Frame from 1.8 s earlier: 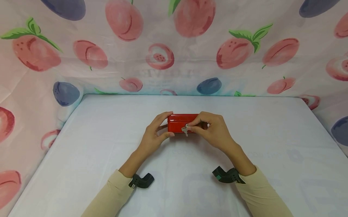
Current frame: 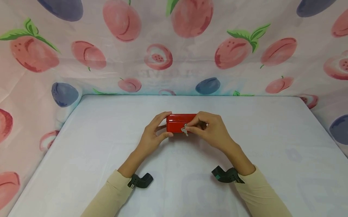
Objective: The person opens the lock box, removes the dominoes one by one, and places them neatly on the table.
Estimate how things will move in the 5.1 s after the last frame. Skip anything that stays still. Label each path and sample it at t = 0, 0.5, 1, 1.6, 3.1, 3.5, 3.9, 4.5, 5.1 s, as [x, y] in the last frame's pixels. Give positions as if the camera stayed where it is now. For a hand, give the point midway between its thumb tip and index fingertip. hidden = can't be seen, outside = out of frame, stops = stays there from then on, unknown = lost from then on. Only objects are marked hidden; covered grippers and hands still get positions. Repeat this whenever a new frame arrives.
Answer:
right hand: [188, 129] [190, 127] [190, 128] [193, 123] [202, 120] [202, 120] [202, 121] [203, 121] [202, 124]

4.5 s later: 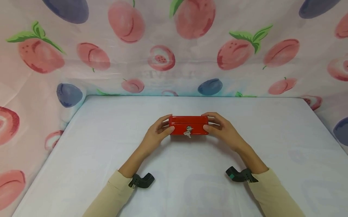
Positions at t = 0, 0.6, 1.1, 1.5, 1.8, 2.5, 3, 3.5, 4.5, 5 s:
small silver keys on a ring: [188, 132] [188, 136] [188, 138] [188, 139] [188, 141] [189, 143] [189, 144] [189, 146] [189, 149] [189, 150]
left hand: [174, 122] [173, 124] [174, 124] [174, 125] [174, 126] [174, 128] [175, 129] [174, 130] stops
right hand: [205, 122] [205, 124] [204, 126] [205, 127] [205, 127] [205, 130] [205, 131] [204, 132] [204, 135] [203, 136]

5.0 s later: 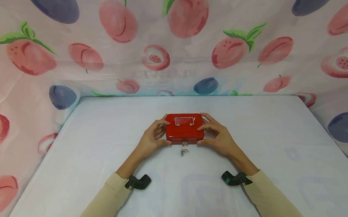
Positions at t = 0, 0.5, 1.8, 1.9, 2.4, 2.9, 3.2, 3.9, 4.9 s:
left hand: [171, 132] [171, 132] [170, 129] [170, 129] [169, 128] [169, 127] [169, 127] [169, 126] [169, 124]
right hand: [199, 135] [202, 131] [202, 128] [202, 128] [202, 128] [203, 127] [203, 127] [203, 126] [202, 122]

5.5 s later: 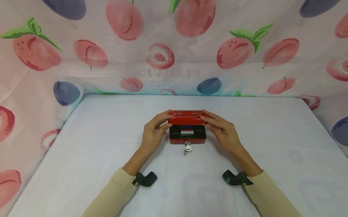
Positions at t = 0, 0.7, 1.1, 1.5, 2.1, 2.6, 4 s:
left hand: [172, 121] [171, 116] [169, 114] [170, 112] [169, 110] [169, 113] [170, 121]
right hand: [205, 122] [206, 117] [207, 114] [207, 113] [206, 113] [206, 112] [206, 115]

